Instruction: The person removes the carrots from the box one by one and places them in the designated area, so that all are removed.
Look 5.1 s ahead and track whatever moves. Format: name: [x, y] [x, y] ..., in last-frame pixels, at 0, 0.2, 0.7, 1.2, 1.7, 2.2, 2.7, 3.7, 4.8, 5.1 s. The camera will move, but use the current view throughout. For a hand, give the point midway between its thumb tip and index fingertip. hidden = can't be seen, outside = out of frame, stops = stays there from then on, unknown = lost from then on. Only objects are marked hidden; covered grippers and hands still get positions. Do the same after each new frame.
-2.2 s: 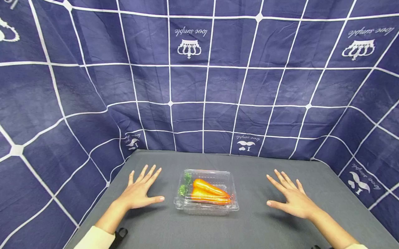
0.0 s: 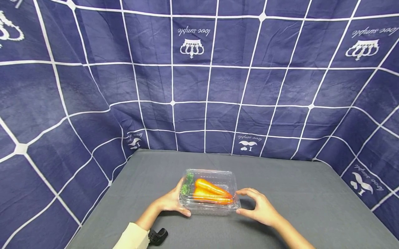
clear plastic clamshell box: [209, 191] [209, 191] [209, 191] [210, 190] [210, 188] stops
right hand: [235, 205] [235, 205] [236, 202] [238, 190] [238, 170] [235, 159] [233, 162] [231, 170] [231, 171] [223, 169]

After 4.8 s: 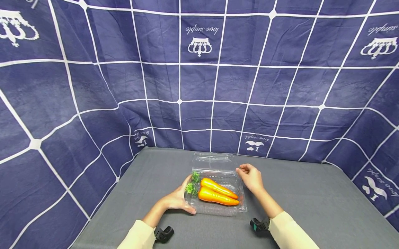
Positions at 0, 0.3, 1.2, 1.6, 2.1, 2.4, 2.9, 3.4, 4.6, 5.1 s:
orange carrot with green top: [216, 187] [216, 187] [216, 187] [215, 186] [215, 188] [216, 186] [218, 182] [224, 178] [247, 180] [253, 183]
right hand: [237, 171] [229, 169] [211, 183] [210, 187] [209, 190] [209, 188] [212, 179] [220, 174] [247, 174] [253, 179]

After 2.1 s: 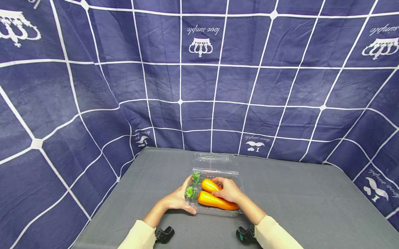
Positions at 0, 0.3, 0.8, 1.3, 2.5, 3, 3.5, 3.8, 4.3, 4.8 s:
orange carrot with green top: [216, 188] [216, 187] [219, 182] [224, 179] [248, 180] [254, 184] [256, 189] stops
right hand: [210, 190] [210, 188] [213, 179] [221, 174] [248, 174] [254, 179] [257, 185] [256, 187] stops

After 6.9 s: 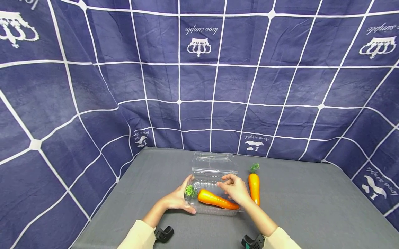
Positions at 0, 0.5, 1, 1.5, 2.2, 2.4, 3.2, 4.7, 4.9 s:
orange carrot with green top: [216, 200] [216, 199] [215, 198] [216, 198] [216, 189] [219, 186] [232, 179] [269, 184] [273, 185]
right hand: [218, 183] [210, 191] [209, 198] [209, 202] [211, 190] [214, 184] [232, 173] [270, 178] [275, 179]

